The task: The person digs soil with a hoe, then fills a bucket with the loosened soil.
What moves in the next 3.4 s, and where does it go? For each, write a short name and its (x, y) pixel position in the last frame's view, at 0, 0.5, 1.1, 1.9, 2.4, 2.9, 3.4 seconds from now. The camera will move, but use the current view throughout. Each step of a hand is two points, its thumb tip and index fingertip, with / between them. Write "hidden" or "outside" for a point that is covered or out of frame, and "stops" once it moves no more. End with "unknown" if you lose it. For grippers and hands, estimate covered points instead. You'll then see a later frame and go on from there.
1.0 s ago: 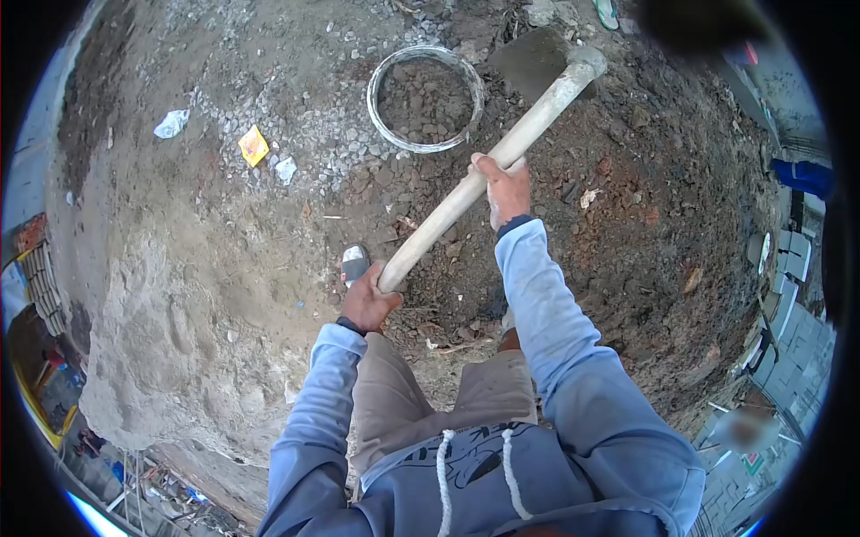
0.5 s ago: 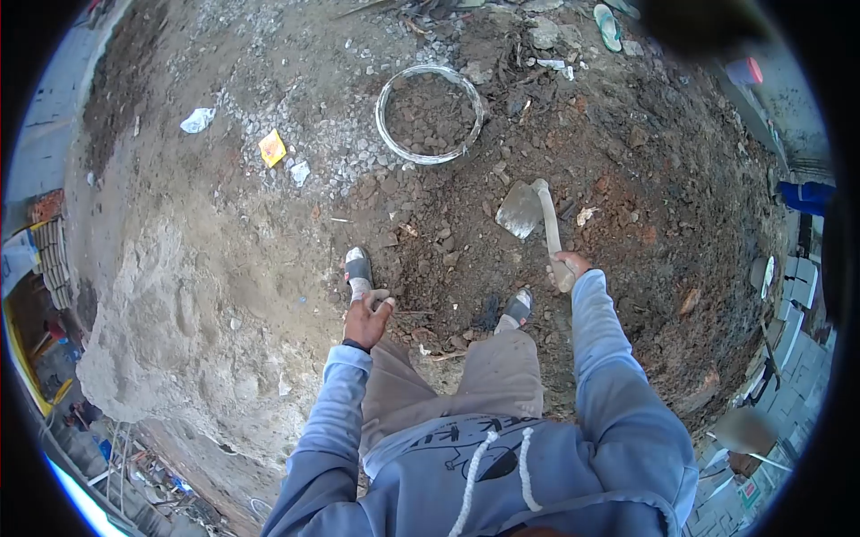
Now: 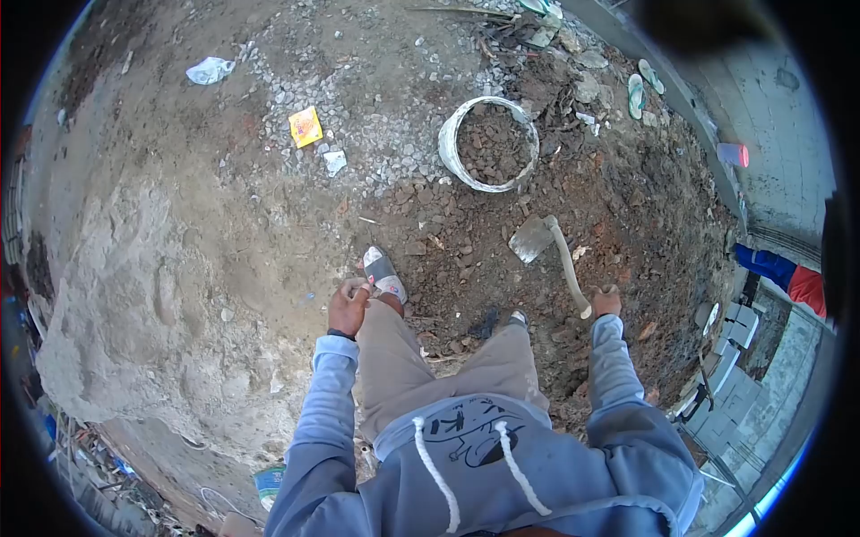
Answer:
white bucket of soil: (489, 144) (489, 144) (489, 144) (482, 149) (539, 130) (504, 121) (480, 108)
left hand: (366, 286)/(367, 285) (332, 220)/(332, 228) (481, 169)/(474, 173) (545, 164)/(538, 161) (554, 164)/(553, 167) (480, 122)/(472, 126) (500, 111)/(484, 115)
right hand: (593, 287)/(603, 290) (533, 242)/(527, 250) (516, 191)/(502, 196) (514, 203)/(497, 203) (552, 177)/(532, 177) (529, 166)/(517, 177) (494, 173)/(478, 189)

